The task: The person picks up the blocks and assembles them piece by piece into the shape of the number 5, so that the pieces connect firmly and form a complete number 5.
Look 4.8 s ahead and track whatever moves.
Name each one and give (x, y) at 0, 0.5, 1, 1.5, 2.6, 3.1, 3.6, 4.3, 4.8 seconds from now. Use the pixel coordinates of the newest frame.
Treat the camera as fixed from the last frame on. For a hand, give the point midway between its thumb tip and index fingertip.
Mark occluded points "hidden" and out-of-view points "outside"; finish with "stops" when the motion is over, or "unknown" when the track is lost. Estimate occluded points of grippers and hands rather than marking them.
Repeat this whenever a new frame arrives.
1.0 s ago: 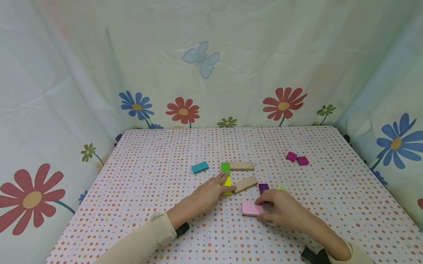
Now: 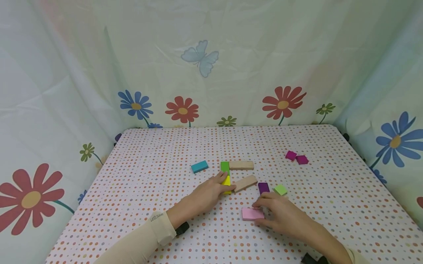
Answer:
right hand: (262, 217) (249, 219) (258, 219) (271, 215) (267, 221) (271, 219) (278, 216) (278, 218) (289, 199)

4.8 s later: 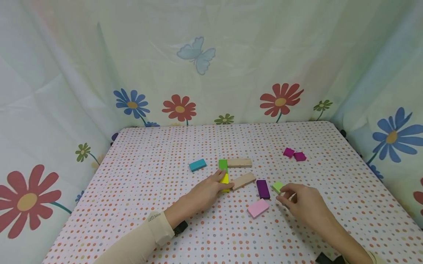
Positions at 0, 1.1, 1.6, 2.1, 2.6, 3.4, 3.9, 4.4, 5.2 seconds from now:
light green square block: (278, 187) (278, 185) (273, 172) (264, 165) (258, 162) stops
magenta square block: (289, 153) (289, 153) (289, 153) (289, 153) (289, 153) (289, 153) (289, 153) (288, 152) (280, 153)
right hand: (288, 196) (288, 188) (283, 174) (273, 166) (267, 163) (265, 163) (273, 159) (297, 152) (291, 154)

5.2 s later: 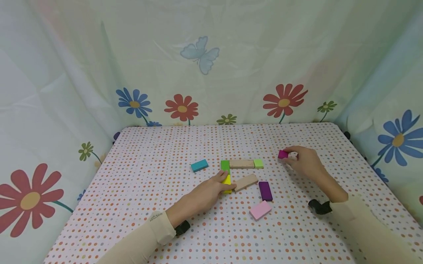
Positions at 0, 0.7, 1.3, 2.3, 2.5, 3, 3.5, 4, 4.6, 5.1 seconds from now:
magenta square block: (283, 155) (269, 172) (268, 175) (263, 176) stops
right hand: (294, 155) (278, 173) (281, 173) (276, 176) (275, 177) (276, 167) (275, 168) (295, 158) (311, 157) (307, 158)

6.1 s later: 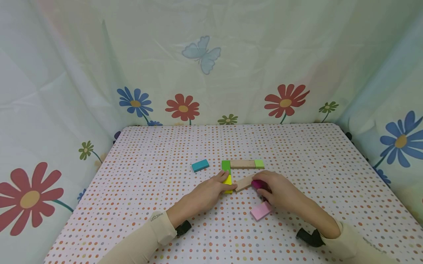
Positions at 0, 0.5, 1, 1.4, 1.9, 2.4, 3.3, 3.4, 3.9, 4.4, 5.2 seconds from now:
magenta square block: (258, 184) (247, 197) (242, 210) stops
left hand: (239, 189) (239, 189) (239, 188) (239, 188) (239, 189) (239, 188) (227, 175) (222, 172) (206, 166) (205, 168) (206, 170)
right hand: (264, 185) (254, 200) (247, 213) (247, 212) (272, 181) stops

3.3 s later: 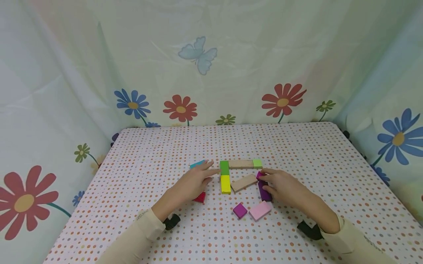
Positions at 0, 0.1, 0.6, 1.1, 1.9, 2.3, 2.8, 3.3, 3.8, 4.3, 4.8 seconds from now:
teal rectangular block: (197, 164) (197, 164) (199, 165) (199, 166) (201, 167) (216, 183) (235, 217) (241, 236) stops
left hand: (225, 176) (220, 173) (205, 166) (203, 168) (204, 170) (219, 187) (237, 218) (243, 235) (246, 227) (251, 209) (246, 213)

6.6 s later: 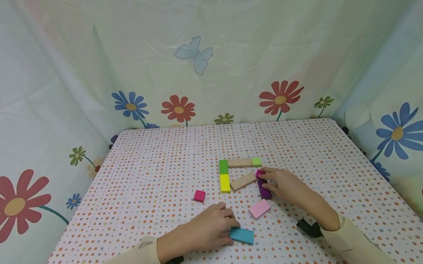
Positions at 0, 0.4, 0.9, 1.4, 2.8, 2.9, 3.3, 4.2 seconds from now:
teal rectangular block: (241, 235) (241, 229) (242, 224) (244, 223) (250, 223) stops
left hand: (247, 236) (246, 230) (248, 224) (250, 223) (255, 223) stops

